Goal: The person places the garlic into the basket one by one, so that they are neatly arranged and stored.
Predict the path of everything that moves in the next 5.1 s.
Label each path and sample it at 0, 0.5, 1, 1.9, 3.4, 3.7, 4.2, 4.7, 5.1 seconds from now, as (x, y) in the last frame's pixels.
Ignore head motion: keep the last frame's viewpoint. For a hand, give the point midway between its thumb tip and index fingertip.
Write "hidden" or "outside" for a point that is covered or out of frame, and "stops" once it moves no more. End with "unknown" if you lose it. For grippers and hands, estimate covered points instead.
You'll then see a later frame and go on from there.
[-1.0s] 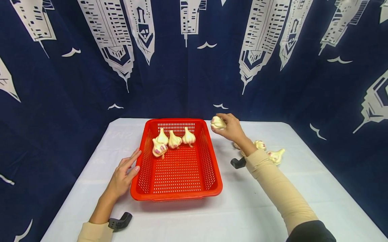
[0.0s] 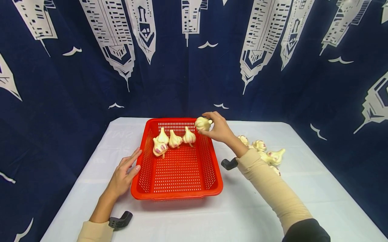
white garlic bulb: (202, 124) (198, 123) (190, 123) (177, 129) (170, 152) (170, 153) (171, 152) stops
right hand: (205, 124) (200, 123) (193, 123) (178, 131) (175, 153) (177, 154) (180, 155) (182, 149) (191, 138)

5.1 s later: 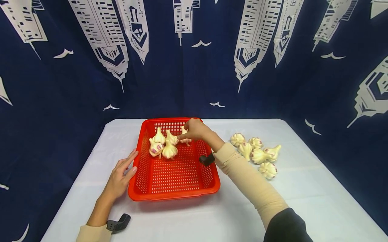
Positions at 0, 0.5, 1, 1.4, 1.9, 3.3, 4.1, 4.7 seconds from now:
right hand: (187, 138) (204, 127) (220, 127) (232, 130) (243, 137) (244, 146) stops

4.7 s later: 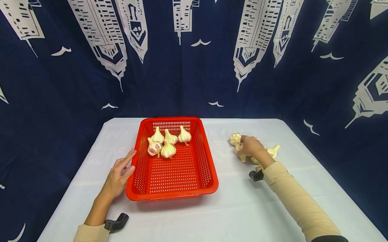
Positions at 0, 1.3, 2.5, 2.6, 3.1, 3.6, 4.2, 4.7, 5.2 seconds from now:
white garlic bulb: (241, 151) (236, 140) (227, 133) (226, 132) (216, 128) (206, 124) (193, 118) (183, 124) (180, 132)
right hand: (243, 149) (240, 140) (230, 133) (228, 131) (219, 126) (209, 122) (198, 115) (187, 121) (185, 128)

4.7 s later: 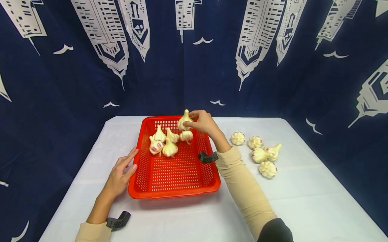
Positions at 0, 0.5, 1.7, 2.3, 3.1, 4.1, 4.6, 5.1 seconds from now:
white garlic bulb: (185, 123) (182, 131) (181, 142) (183, 145) stops
right hand: (189, 120) (187, 127) (186, 139) (189, 144) (188, 138) (190, 130) (210, 128) (238, 135)

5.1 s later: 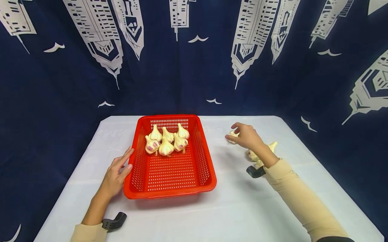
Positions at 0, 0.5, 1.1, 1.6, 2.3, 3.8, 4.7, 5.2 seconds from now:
white garlic bulb: (264, 167) (264, 167) (264, 167) (264, 167) (266, 168) (265, 146) (251, 140) (241, 135)
right hand: (234, 133) (264, 140) (283, 159) (273, 162) (273, 161) (270, 144) (255, 139) (245, 134)

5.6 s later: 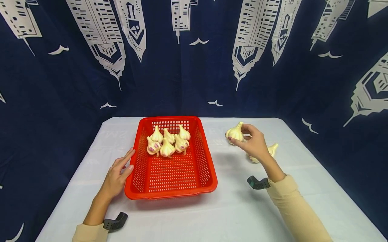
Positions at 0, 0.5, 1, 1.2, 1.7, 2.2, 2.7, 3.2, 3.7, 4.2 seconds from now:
white garlic bulb: (235, 134) (227, 130) (215, 125) (208, 125) (192, 126) (175, 127) (161, 131) (154, 142) (156, 155) (155, 162)
right hand: (239, 133) (232, 130) (219, 126) (213, 125) (196, 126) (180, 128) (167, 132) (160, 143) (161, 155) (162, 162)

